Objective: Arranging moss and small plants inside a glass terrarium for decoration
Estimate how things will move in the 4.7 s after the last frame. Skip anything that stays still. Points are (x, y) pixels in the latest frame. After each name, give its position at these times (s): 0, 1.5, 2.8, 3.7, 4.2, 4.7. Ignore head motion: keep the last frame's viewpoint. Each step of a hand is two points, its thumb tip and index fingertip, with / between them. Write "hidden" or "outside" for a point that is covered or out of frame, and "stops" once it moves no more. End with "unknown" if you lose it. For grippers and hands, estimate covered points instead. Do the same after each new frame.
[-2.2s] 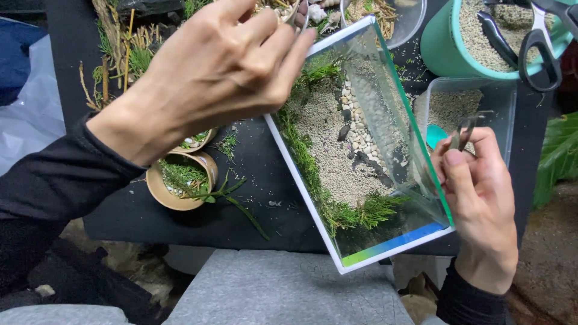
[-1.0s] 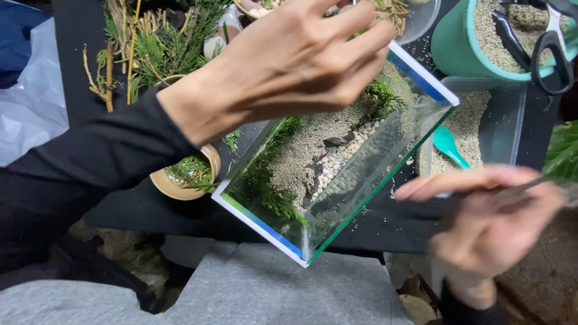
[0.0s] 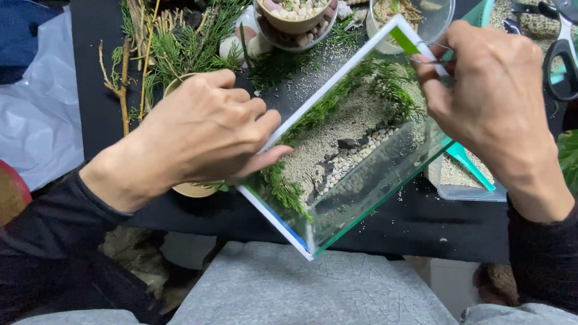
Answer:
glass terrarium tank: (348, 143) (362, 114) (357, 114) (358, 115) (357, 116) (363, 115)
curved metal tweezers: (438, 54) (509, 109) (482, 133) hidden hidden hidden
left hand: (289, 151)/(246, 136) (312, 45)/(272, 38) (293, 50)/(271, 38) (292, 45)/(276, 26) (290, 49)/(278, 24) (296, 46)/(281, 27)
right hand: (420, 54)/(443, 59) (517, 111)/(515, 86) (468, 128)/(474, 130) (526, 118)/(518, 108) (565, 124)/(566, 107) (408, 21)/(402, 32)

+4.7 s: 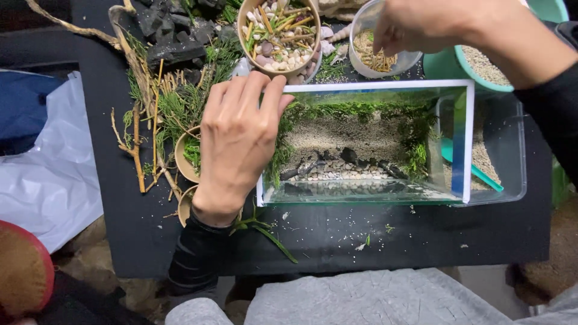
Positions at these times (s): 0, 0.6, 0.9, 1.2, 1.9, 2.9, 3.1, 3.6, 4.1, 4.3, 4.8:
small thin twig: hidden hidden hidden hidden hidden (384, 26) (384, 27) (359, 64) (324, 117) stops
left hand: (292, 93)/(277, 80) (290, 96)/(277, 78) (289, 97)/(276, 79) (289, 97)/(276, 79) (289, 95)/(276, 78) (290, 95)/(276, 80) (289, 96)/(276, 81) (313, 103)/(291, 81) (303, 103)/(310, 105) (308, 101)/(315, 105) (311, 102)/(310, 109)
right hand: (388, 48)/(385, 57) (371, 63)/(369, 68) (373, 59)/(374, 61) (379, 45)/(379, 43) (385, 60)/(382, 60) (397, 25)/(389, 23) (400, 26)/(387, 25) (349, 95)/(337, 82) (357, 125)/(355, 96) (490, 121)/(496, 101) (492, 131)/(483, 124)

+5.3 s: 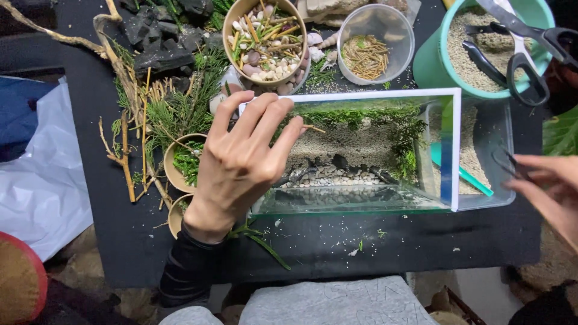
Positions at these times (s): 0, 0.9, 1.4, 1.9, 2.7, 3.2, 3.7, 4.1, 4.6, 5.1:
curved metal tweezers: (519, 168) (366, 150) (353, 137) (364, 139) (341, 134) (348, 117) (350, 117) (362, 120) (360, 126) (360, 128)
left hand: (302, 112)/(295, 119) (291, 112)/(290, 123) (290, 112)/(292, 121) (285, 113)/(287, 126) (297, 113)/(299, 111) (326, 134)/(294, 123) (297, 114)/(299, 116) (294, 110)/(298, 112) stops
right hand: (503, 186)/(509, 160) (366, 164)/(362, 142) (348, 147)/(345, 129) (361, 149)/(352, 132) (333, 133)/(316, 114) (323, 127)/(322, 119) (315, 130)/(317, 123) (368, 133)/(350, 108) (370, 132)/(351, 112) (368, 134)/(356, 112)

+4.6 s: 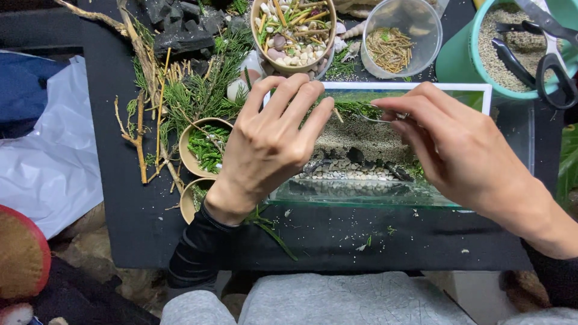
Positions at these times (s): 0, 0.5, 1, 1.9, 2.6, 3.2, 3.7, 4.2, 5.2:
curved metal tweezers: (387, 117) (385, 120) (378, 124) (345, 149) hidden hidden hidden hidden hidden
left hand: (317, 95)/(325, 99) (320, 96)/(323, 99) (322, 96)/(323, 102) (325, 92)/(315, 74) (319, 91)/(311, 80) (318, 91)/(313, 82) (314, 89)/(312, 84) (311, 90)/(313, 85) (304, 91)/(313, 83)
right hand: (397, 124)/(378, 103) (392, 127)/(383, 104) (383, 128)/(369, 112) (350, 152)/(338, 141) (342, 142)/(349, 148) (350, 144)/(351, 150) (372, 138)/(380, 136) (372, 140)/(385, 137) (351, 142)/(346, 146)

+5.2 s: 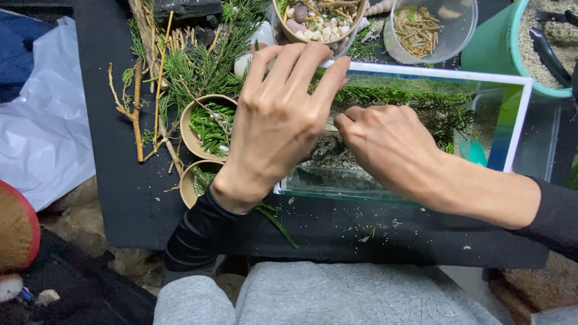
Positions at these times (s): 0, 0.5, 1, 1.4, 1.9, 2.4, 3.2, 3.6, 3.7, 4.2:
left hand: (330, 68)/(341, 60) (331, 69)/(341, 60) (331, 68)/(341, 60) (327, 68)/(340, 61) (335, 67)/(341, 60) (332, 66)/(341, 59) (340, 68)/(341, 58) stops
right hand: (366, 130)/(361, 134) (367, 131)/(362, 138) (360, 138)/(358, 140) (360, 136)/(355, 136) (355, 136)/(352, 132) (351, 134)/(353, 134) (349, 133)/(350, 131) (350, 132)/(348, 133) (349, 132)/(348, 132) (355, 133)/(348, 131)

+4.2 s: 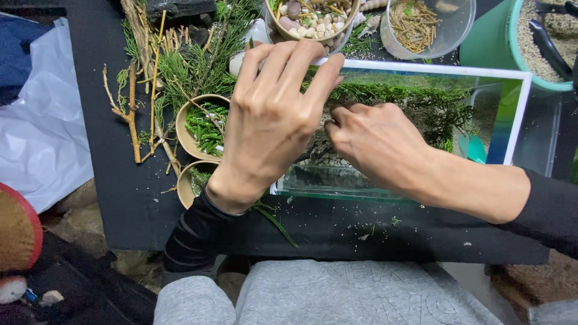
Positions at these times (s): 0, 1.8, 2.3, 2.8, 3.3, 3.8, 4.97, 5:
curved metal tweezers: hidden outside outside (418, 14) outside (404, 52) (395, 76) (387, 76)
left hand: (337, 67)/(336, 55) (338, 72)/(336, 50) (335, 75)/(336, 51) (335, 73)/(336, 51) (333, 76)/(335, 53) (350, 78)/(344, 48) stops
right hand: (353, 131)/(346, 128) outside outside (439, 8)/(443, 2) (428, 20)/(437, 15) (376, 80)/(364, 70) (379, 93)/(379, 59) (375, 93)/(374, 59)

